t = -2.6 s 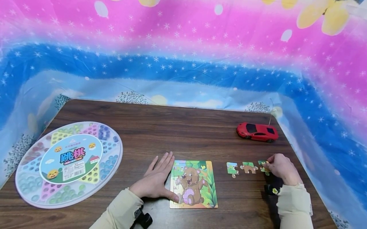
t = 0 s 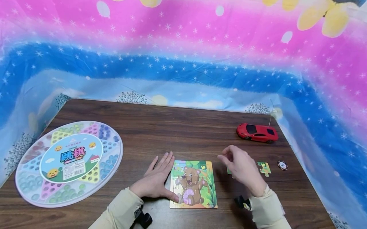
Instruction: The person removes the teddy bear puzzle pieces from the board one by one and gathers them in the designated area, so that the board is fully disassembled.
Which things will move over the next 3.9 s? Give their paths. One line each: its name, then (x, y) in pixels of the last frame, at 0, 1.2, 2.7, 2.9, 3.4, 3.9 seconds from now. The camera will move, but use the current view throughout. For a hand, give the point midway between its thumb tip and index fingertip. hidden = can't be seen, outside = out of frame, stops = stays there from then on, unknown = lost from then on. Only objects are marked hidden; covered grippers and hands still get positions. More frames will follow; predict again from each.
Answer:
right hand: (216, 154) (177, 182) stops

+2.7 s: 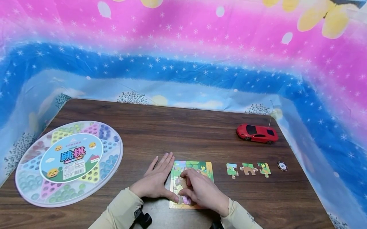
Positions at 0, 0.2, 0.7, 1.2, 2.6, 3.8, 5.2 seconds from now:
puzzle piece with bear paw on pale background: (179, 182) (180, 182) (182, 182) (182, 182) (219, 177) (236, 186) (236, 189)
right hand: (177, 181) (177, 181) (177, 181) (179, 181) (215, 170) (231, 179) (232, 183)

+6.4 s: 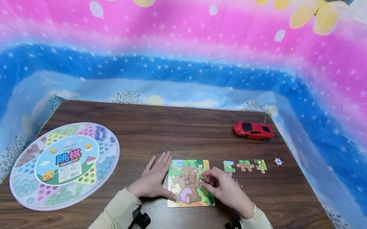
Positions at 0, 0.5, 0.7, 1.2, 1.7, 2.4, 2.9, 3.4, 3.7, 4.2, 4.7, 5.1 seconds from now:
right hand: (197, 178) (187, 182) (186, 182) (185, 181) (185, 179) (186, 179) (186, 179) (186, 177) (186, 179) (185, 181) (186, 176) (186, 177)

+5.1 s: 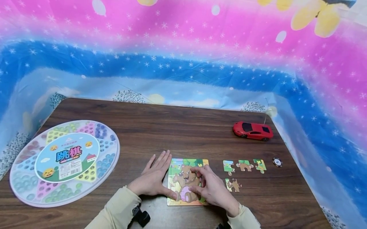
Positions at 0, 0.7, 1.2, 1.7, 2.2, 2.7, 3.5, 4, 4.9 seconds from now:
brown puzzle piece with bear chest: (191, 179) (192, 178) (191, 176) (193, 174) (206, 171) (249, 178) (250, 184) stops
right hand: (185, 176) (186, 175) (186, 174) (191, 171) (206, 166) (244, 174) (246, 178) (246, 179) (234, 170)

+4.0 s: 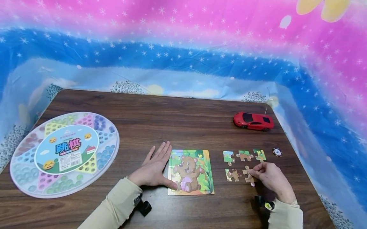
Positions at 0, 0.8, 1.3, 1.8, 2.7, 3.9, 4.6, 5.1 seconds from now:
puzzle piece with bear paw and green leaves: (204, 172) (204, 172) (204, 172) (204, 172) (204, 170) (205, 168) (266, 173) (265, 176)
right hand: (245, 170) (233, 161) (197, 167) (196, 167) (198, 168) (201, 166) (260, 165) (260, 169)

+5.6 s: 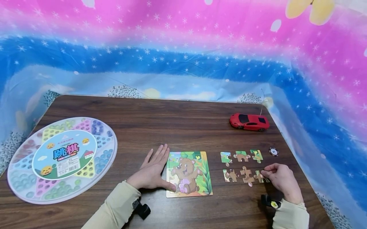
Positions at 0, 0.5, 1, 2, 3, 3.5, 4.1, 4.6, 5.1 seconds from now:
right hand: (256, 169) (240, 159) (200, 170) (178, 178) (176, 177) (172, 175) (171, 176) (169, 175) (174, 173)

